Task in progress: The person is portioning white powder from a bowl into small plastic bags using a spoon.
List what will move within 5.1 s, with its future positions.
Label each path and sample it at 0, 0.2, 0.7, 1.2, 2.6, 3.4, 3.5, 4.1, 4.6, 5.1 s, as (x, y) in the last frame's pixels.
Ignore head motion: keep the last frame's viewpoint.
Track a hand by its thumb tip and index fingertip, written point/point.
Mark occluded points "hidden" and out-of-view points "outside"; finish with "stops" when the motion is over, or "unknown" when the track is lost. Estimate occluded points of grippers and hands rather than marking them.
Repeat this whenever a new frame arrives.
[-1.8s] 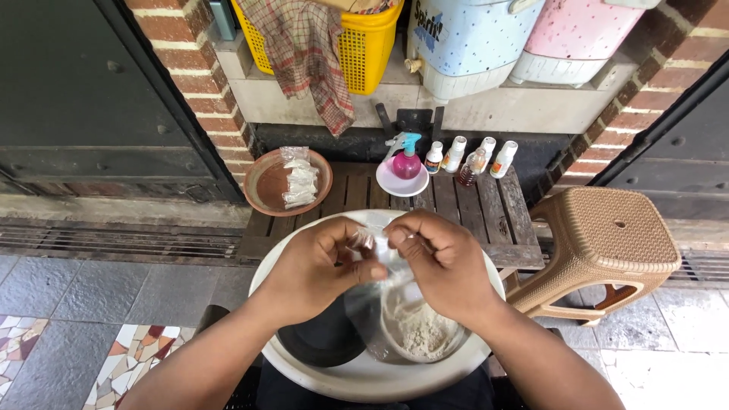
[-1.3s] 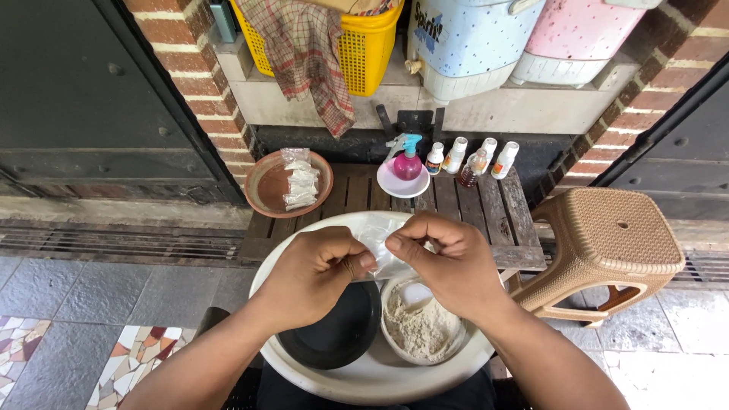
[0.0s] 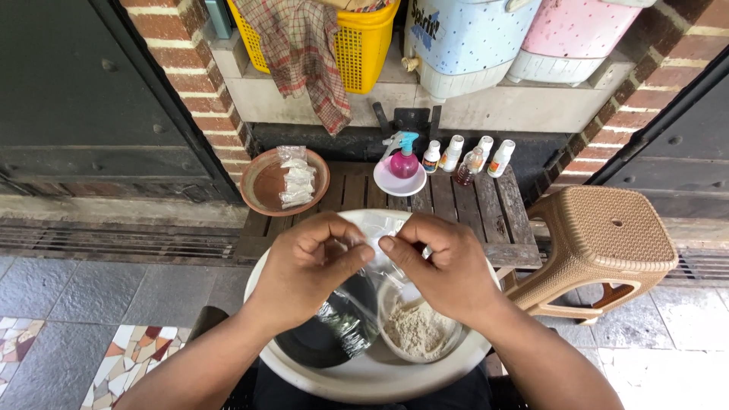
small clear plastic bag: (364, 294) (371, 278) (366, 283) (378, 295) (365, 269) (360, 266) (358, 270) (365, 272) (363, 266) (371, 272)
left hand: (370, 251)/(362, 248) (361, 237)/(359, 251) (369, 253)/(368, 260) (371, 244)/(366, 255) (358, 242)/(357, 252) (336, 225)/(344, 233) (322, 221)/(339, 227) (355, 234)/(352, 255) (364, 259)/(360, 262) (366, 262)/(362, 272)
right hand: (388, 237)/(394, 254) (379, 241)/(383, 252) (380, 243)/(394, 262) (381, 238)/(382, 257) (380, 245)/(387, 259) (385, 250)/(385, 255) (387, 245)/(389, 253) (376, 252)/(379, 261) stops

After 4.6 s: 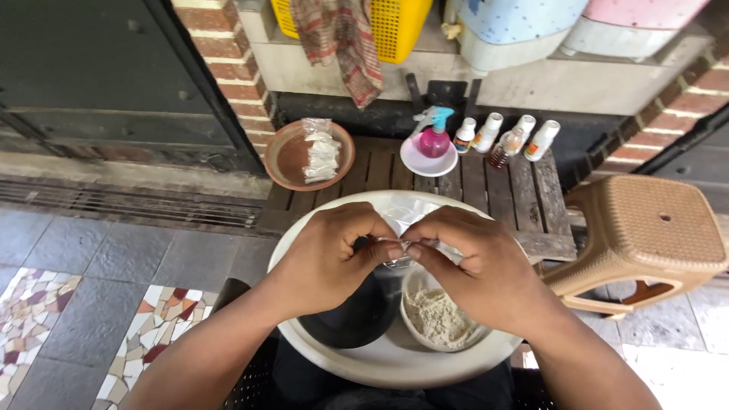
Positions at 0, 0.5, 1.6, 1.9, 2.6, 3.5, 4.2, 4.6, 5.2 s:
small clear plastic bag: (398, 254) (407, 261) (368, 284) (366, 266) (360, 270) (349, 287) (348, 309) (344, 306) (344, 315)
left hand: (399, 246)/(394, 249) (403, 251)/(397, 261) (343, 270)/(353, 285) (342, 274)/(353, 256) (343, 272)/(345, 274) (352, 283)/(330, 286) (356, 284)/(348, 282) (326, 271)/(331, 287) (323, 275)/(315, 292)
right hand: (410, 248)/(406, 246) (415, 245)/(411, 250) (377, 262)/(375, 259) (381, 253)/(378, 256) (354, 251)/(375, 227) (377, 276)/(355, 258) (360, 274)/(371, 293) (360, 276)/(380, 294) (363, 281)/(361, 279)

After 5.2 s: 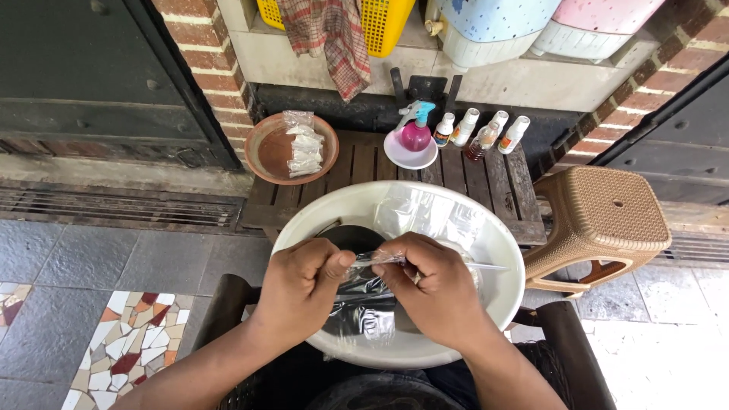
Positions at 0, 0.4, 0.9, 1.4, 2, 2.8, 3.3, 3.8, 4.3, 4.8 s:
small clear plastic bag: (364, 298) (368, 298) (381, 287) (361, 299) (364, 296) (371, 291) (369, 295) (381, 343) (376, 314) (375, 321)
left hand: (346, 260)/(333, 278) (370, 275)/(362, 242) (372, 275)/(371, 276) (365, 273)/(365, 280) (351, 266)/(354, 265) (363, 278)/(367, 280) (337, 285)/(348, 290) (341, 303)/(338, 326) (368, 318)/(361, 316) (355, 279)/(358, 310)
right hand: (379, 265)/(378, 263) (376, 263)/(388, 267) (362, 288)/(406, 280) (355, 298)/(400, 289) (368, 281)/(384, 267) (357, 295)/(403, 288) (367, 318)/(392, 285) (385, 349)/(394, 331) (389, 298)/(381, 304) (391, 308)/(375, 308)

